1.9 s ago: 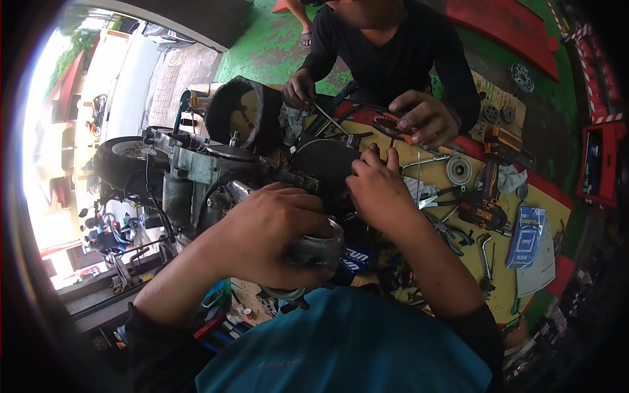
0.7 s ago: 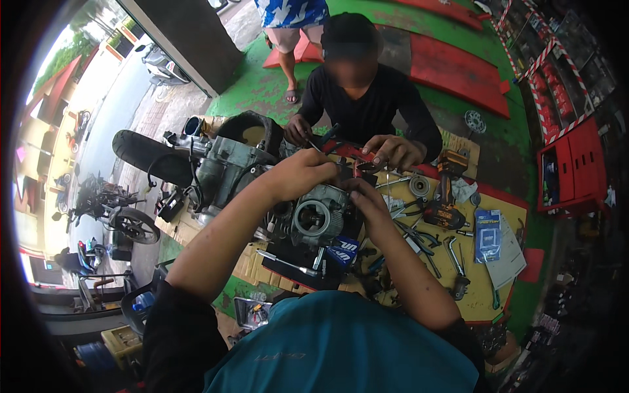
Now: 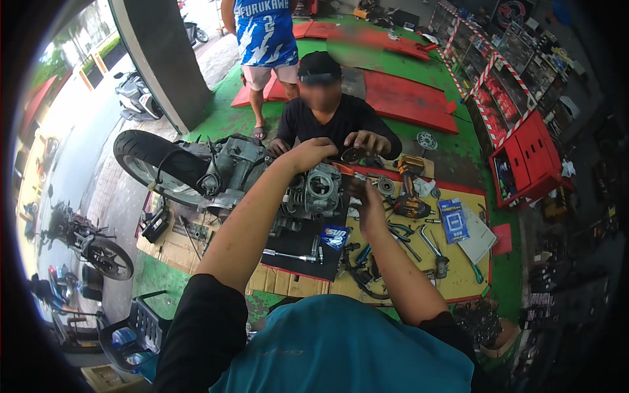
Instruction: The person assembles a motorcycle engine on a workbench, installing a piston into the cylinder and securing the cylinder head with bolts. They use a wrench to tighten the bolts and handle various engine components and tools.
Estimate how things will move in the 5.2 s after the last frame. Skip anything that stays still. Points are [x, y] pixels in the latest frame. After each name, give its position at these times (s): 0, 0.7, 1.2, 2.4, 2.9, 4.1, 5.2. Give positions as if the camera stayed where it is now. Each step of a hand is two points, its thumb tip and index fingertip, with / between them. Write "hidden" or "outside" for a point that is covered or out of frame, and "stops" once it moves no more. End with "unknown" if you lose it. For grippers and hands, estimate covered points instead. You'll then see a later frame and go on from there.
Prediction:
brown toothed cam sprocket: [354, 154] [354, 154] [354, 154] [374, 154] [440, 214] [509, 304] [502, 218]
left hand: [335, 155]/[340, 153] [337, 167]/[345, 151] [342, 160]/[348, 150] [265, 282]/[264, 269] [287, 274]/[280, 252] [520, 291]/[513, 298] [518, 209]/[515, 208]
right hand: [371, 182]/[355, 184] [411, 316]/[397, 311] [410, 308]/[399, 303] [368, 161]/[364, 145] [432, 223]/[436, 216] [519, 307]/[523, 296] [522, 176]/[519, 173]

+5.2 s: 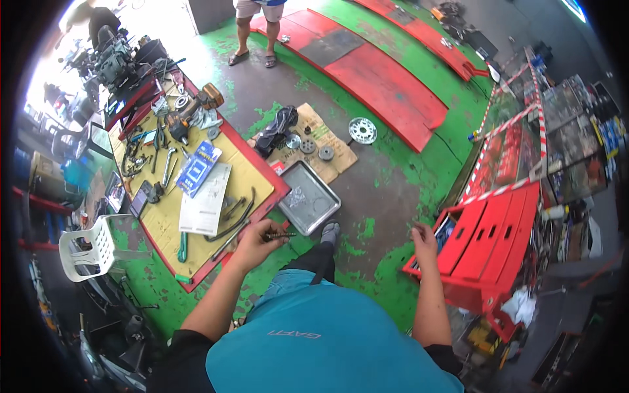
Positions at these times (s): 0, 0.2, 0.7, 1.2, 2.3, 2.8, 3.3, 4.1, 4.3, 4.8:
brown toothed cam sprocket: [278, 236] [292, 209] [301, 117] [276, 71] [174, 50] [131, 72] [119, 69] [114, 73] stops
left hand: [286, 240]/[282, 235] [303, 209]/[298, 205] [293, 93]/[305, 99] [286, 50]/[274, 57] [150, 45]/[142, 51] [123, 77]/[121, 79] [110, 71]/[108, 79] stops
right hand: [411, 231]/[414, 225] [389, 204]/[390, 198] [416, 191]/[417, 192] [347, 16]/[344, 17] [172, 35]/[170, 40] [132, 58]/[127, 59] [123, 65]/[119, 65] [123, 73]/[119, 68] stops

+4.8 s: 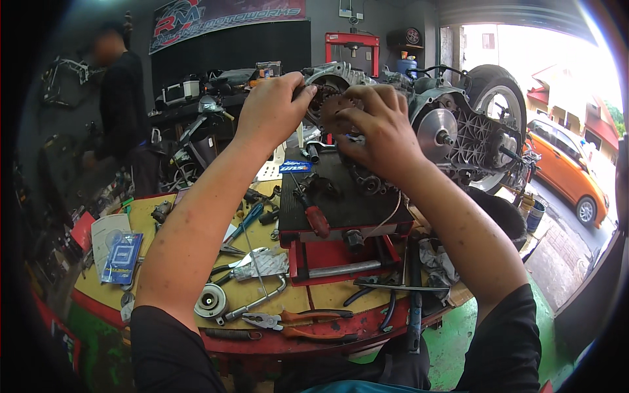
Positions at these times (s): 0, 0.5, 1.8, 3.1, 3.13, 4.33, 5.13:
brown toothed cam sprocket: [340, 114] [332, 108] [331, 107] [331, 106] [330, 106] [326, 95] [325, 94]
metal timing chain: [323, 90] [323, 89] [322, 88] [322, 86] [321, 86] [317, 80] hidden
left hand: [314, 88]/[298, 95] [315, 87]/[299, 89] [313, 86]/[298, 93] [312, 85]/[298, 87] [312, 85]/[298, 87] [313, 101]/[291, 97] [324, 102]/[301, 76]
right hand: [345, 137]/[346, 119] [333, 133]/[337, 115] [335, 131]/[342, 106] [327, 132]/[335, 111] [327, 131]/[334, 111] [329, 113]/[336, 98] [338, 110]/[333, 100]

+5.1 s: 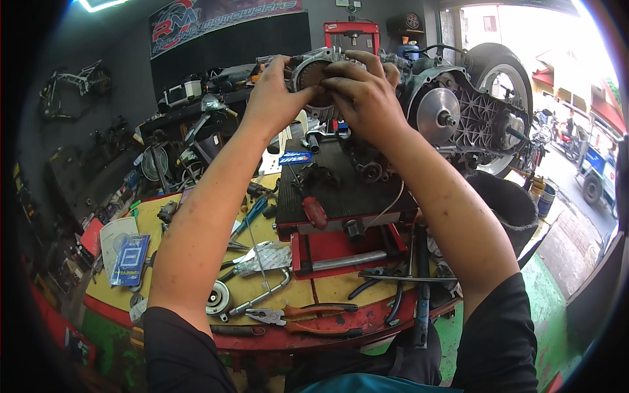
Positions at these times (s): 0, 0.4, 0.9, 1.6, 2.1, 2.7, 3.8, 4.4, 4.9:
red-handled screwdriver: [307, 198] [307, 198] [307, 198] [307, 198] [307, 198] [310, 197] [361, 80] [383, 71] [395, 105]
left hand: [318, 89]/[292, 66] [314, 88]/[292, 66] [312, 85]/[293, 67] [316, 84]/[292, 66] [311, 91]/[320, 67] [319, 88]/[324, 68] [317, 89]/[326, 68] [317, 94]/[319, 69] [321, 95]/[318, 68]
right hand: [332, 96]/[325, 86] [337, 88]/[329, 71] [337, 87]/[336, 72] [326, 95]/[335, 74] [342, 81]/[335, 72] [315, 219]/[331, 201] [367, 87]/[363, 72] [390, 78]/[388, 62] [391, 114]/[407, 102]

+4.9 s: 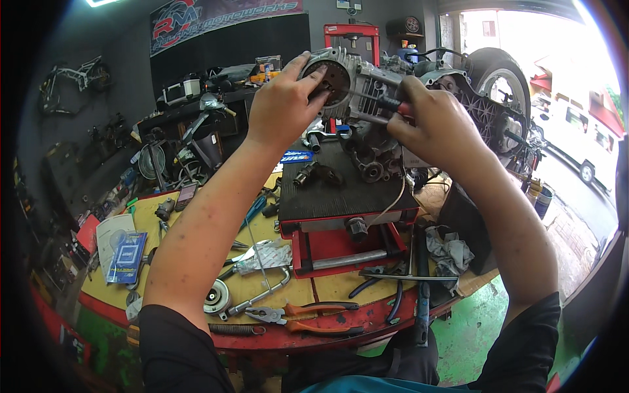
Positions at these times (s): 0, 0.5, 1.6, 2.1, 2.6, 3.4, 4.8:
red-handled screwdriver: [398, 106] [365, 111] [378, 116] [372, 112] [373, 107] [373, 107] [374, 114]
left hand: [324, 94]/[322, 68] [324, 93]/[321, 69] [323, 93]/[322, 68] [322, 92]/[320, 68] [319, 91]/[326, 81] stops
right hand: [394, 115]/[410, 103] [361, 113]/[359, 126] [379, 123]/[383, 127] [378, 123]/[387, 125] [380, 114]/[387, 114] [378, 117]/[384, 115] [375, 120]/[388, 130]

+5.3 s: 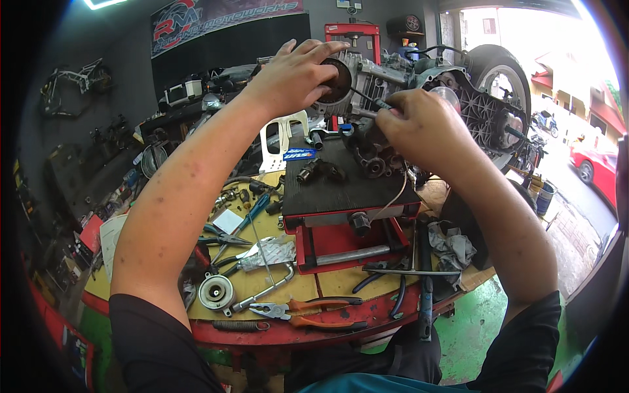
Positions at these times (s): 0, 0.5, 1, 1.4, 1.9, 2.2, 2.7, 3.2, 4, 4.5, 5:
red-handled screwdriver: [388, 109] [347, 127] [328, 127] [360, 133] [368, 97] [367, 97] [366, 95] [375, 93] [373, 93] [377, 92] [385, 93]
left hand: [322, 89]/[327, 78] [323, 88]/[328, 77] [323, 85]/[329, 75] [328, 83]/[332, 75] [327, 87]/[330, 76] [329, 85]/[331, 75] [331, 87]/[327, 79] [322, 93]/[322, 85] [321, 95]/[326, 87] [326, 87]/[334, 72] [330, 79]/[327, 63]
right hand: [387, 112]/[397, 121] [340, 121]/[340, 141] [318, 122]/[319, 127] [354, 140]/[355, 143] [384, 99]/[385, 95] [376, 89]/[380, 92] [375, 88]/[384, 90] [382, 89]/[390, 94] [379, 86]/[387, 89] [383, 95]/[387, 87] [383, 103]/[390, 93]

